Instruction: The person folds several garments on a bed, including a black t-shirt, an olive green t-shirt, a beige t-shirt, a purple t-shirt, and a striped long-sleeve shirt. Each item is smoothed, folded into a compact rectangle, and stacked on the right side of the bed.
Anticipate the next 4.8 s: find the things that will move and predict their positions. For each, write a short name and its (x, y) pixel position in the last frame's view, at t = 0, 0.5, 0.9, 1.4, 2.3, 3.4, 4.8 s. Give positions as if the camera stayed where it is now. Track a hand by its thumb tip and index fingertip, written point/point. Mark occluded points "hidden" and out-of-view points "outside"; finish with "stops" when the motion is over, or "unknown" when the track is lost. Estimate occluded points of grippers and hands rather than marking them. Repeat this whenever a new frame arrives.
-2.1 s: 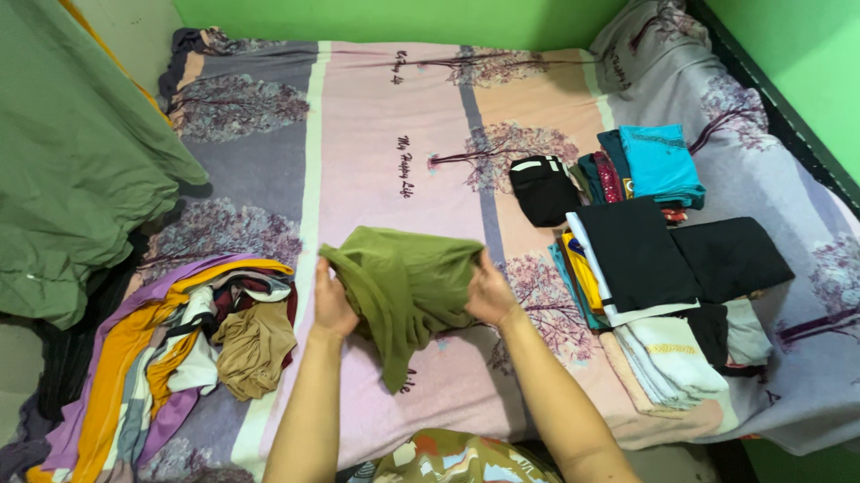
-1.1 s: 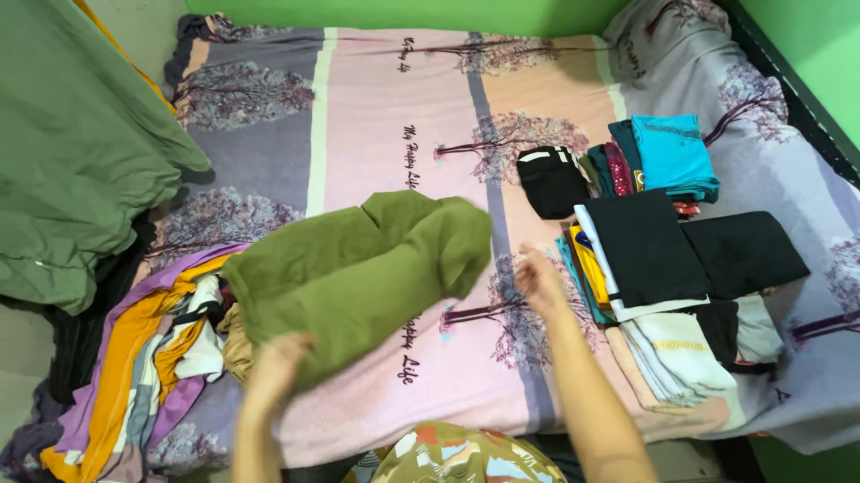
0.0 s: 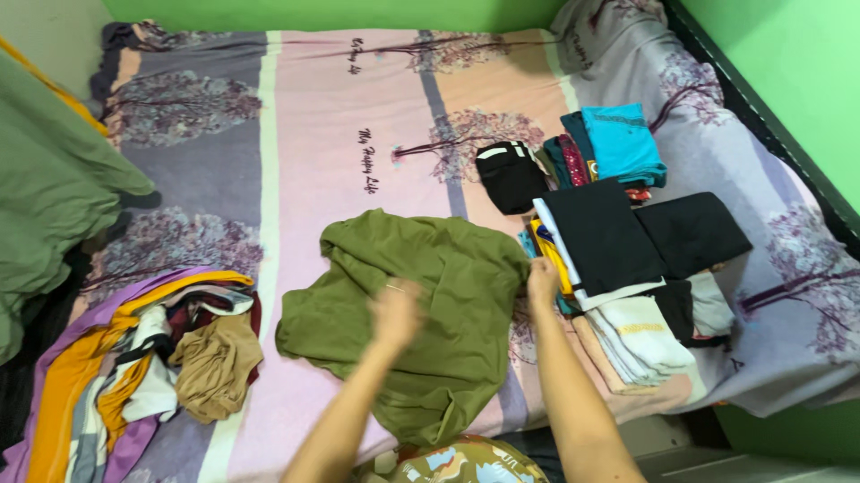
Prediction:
olive green t-shirt: (423, 315) (416, 333) (421, 325) (422, 313) (396, 318) (413, 321) (428, 323)
left hand: (416, 316)/(414, 292) (330, 394)/(340, 394) (346, 258)/(333, 241) (355, 236)/(349, 233) (287, 306)/(286, 293) (414, 255)/(416, 241) (402, 238)/(399, 213)
right hand: (534, 255)/(532, 261) (503, 276)/(503, 271) (511, 262)/(515, 260) (514, 246)/(514, 243) (517, 279)/(520, 269) (516, 272)/(526, 265) (559, 251)/(559, 245)

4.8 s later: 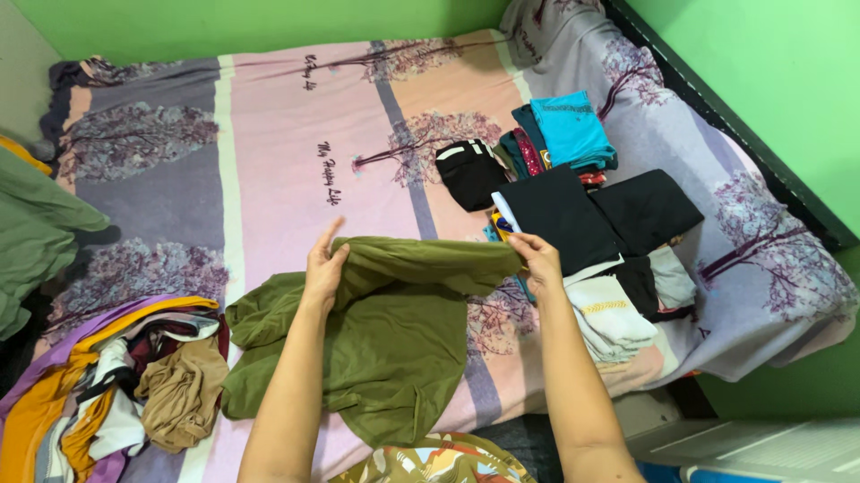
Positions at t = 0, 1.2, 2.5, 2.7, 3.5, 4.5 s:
olive green t-shirt: (387, 329) (350, 346) (336, 362) (335, 365) (358, 353) (362, 354)
left hand: (349, 246)/(344, 221) (416, 377)/(418, 363) (262, 287)/(262, 284) (305, 267)/(308, 259) (333, 258)/(339, 255) (357, 240)/(360, 230)
right hand: (511, 242)/(511, 236) (440, 207)/(438, 204) (319, 292)/(313, 292) (319, 294)/(311, 289) (372, 278)/(368, 276) (366, 279)/(360, 270)

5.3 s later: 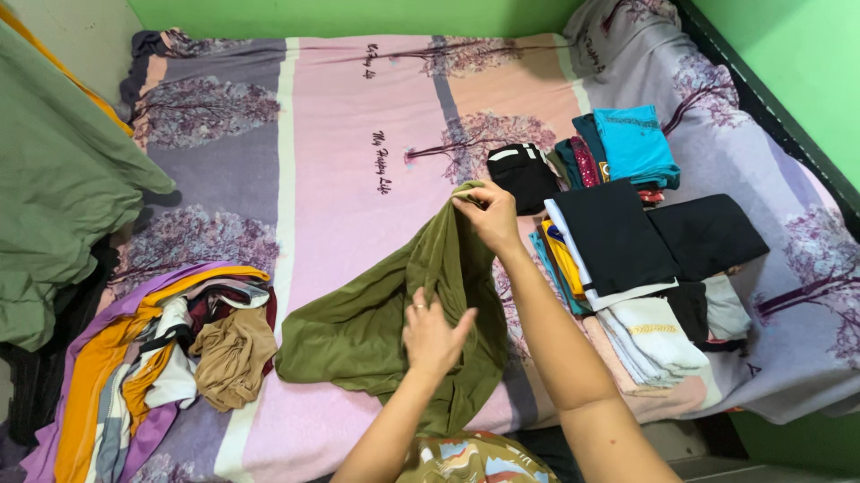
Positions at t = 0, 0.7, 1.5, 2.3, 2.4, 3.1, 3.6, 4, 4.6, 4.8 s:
olive green t-shirt: (403, 315) (433, 290) (435, 245) (379, 251) (381, 242) (397, 308) (405, 282) (391, 211) (412, 280) (414, 284)
left hand: (467, 315)/(432, 297) (377, 196)/(371, 195) (348, 273)/(348, 259) (309, 210)/(303, 221) (311, 211)/(307, 219) (314, 321)/(312, 276) (366, 275)/(388, 263) (321, 148)/(349, 137) (375, 320)/(397, 314) (379, 332)/(369, 312)
right hand: (456, 202)/(457, 194) (544, 165)/(549, 164) (526, 232)/(524, 227) (456, 230)/(444, 216) (452, 219)/(447, 206) (455, 302)/(445, 292) (472, 209)/(460, 198) (456, 124)/(459, 89) (475, 275)/(469, 253) (477, 300)/(484, 277)

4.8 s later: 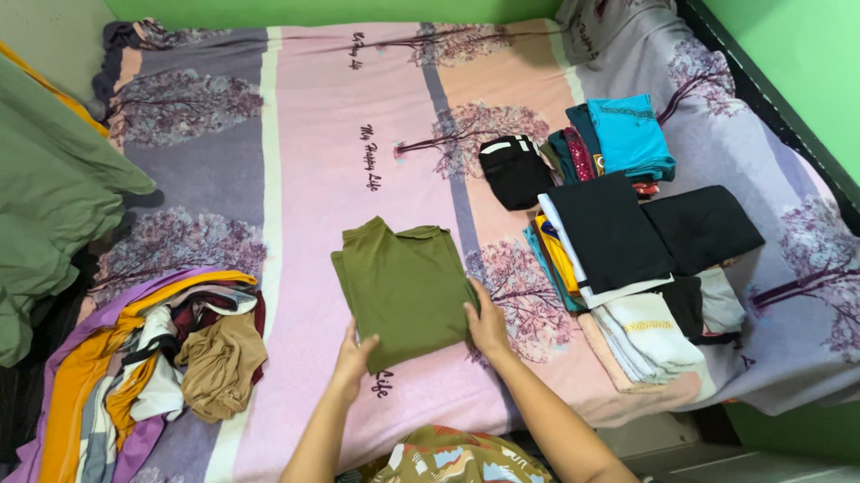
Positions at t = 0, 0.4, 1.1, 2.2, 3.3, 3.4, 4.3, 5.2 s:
olive green t-shirt: (406, 291) (414, 301) (415, 297) (420, 304) (409, 269) (405, 270) (408, 281) (592, 169)
left hand: (372, 341)/(362, 321) (384, 372)/(379, 351) (428, 301)/(418, 264) (418, 309)/(393, 266) (363, 275)/(372, 278) (376, 276)/(370, 286) (397, 277)/(369, 261) (521, 235)/(510, 215)
right hand: (471, 305)/(477, 281) (490, 316)/(493, 300) (444, 263)/(430, 256) (441, 247)/(441, 225) (453, 255)/(462, 241) (450, 254)/(466, 235) (431, 270)/(445, 246) (630, 197)/(636, 180)

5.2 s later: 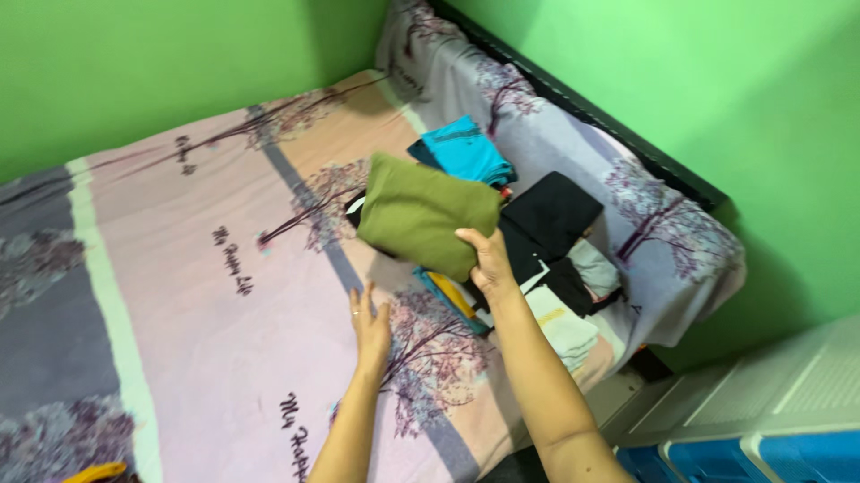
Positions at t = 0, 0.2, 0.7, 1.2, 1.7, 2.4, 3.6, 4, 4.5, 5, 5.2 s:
olive green t-shirt: (427, 215) (482, 231) (475, 228) (480, 252) stops
beige t-shirt with maroon panel: outside outside outside outside outside (233, 447) (299, 440) (304, 429) stops
left hand: (385, 305)/(369, 286) (443, 303)/(432, 282) (453, 318)/(445, 298) (294, 413)/(281, 394) outside outside outside/(360, 477) (291, 481)/(290, 477) outside (296, 427)/(302, 421) (298, 428)/(304, 428)
right hand: (461, 238)/(463, 218) (506, 247)/(524, 238) (464, 267)/(482, 233) (300, 419)/(284, 378) outside (203, 406)/(204, 406) (306, 458)/(294, 426) (304, 424)/(306, 427) (315, 391)/(309, 399) (312, 406)/(318, 399) (309, 419)/(309, 417)

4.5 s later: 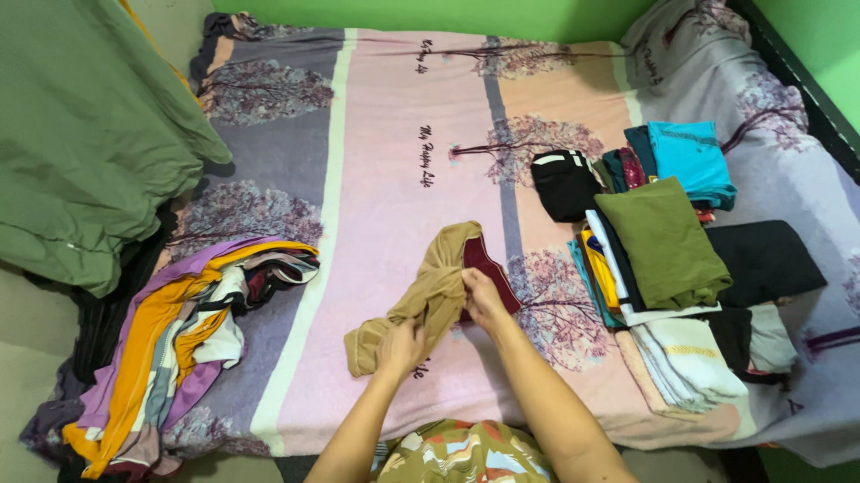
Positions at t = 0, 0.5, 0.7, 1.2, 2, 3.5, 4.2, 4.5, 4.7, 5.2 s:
left hand: (419, 330)/(415, 329) (439, 288)/(443, 287) (440, 289)/(443, 292) (349, 280)/(361, 275) (435, 310)/(418, 303) (429, 291)/(415, 286) (314, 278)/(334, 271) (384, 312)/(378, 300) (457, 312)/(438, 299) (345, 301)/(348, 301)
right hand: (463, 271)/(456, 275) (462, 278)/(467, 276) (453, 286)/(453, 285) (533, 274)/(533, 266) (443, 302)/(451, 293) (457, 296)/(457, 293) (587, 252)/(582, 257) (505, 264)/(511, 259) (461, 285)/(462, 279) (562, 293)/(564, 291)

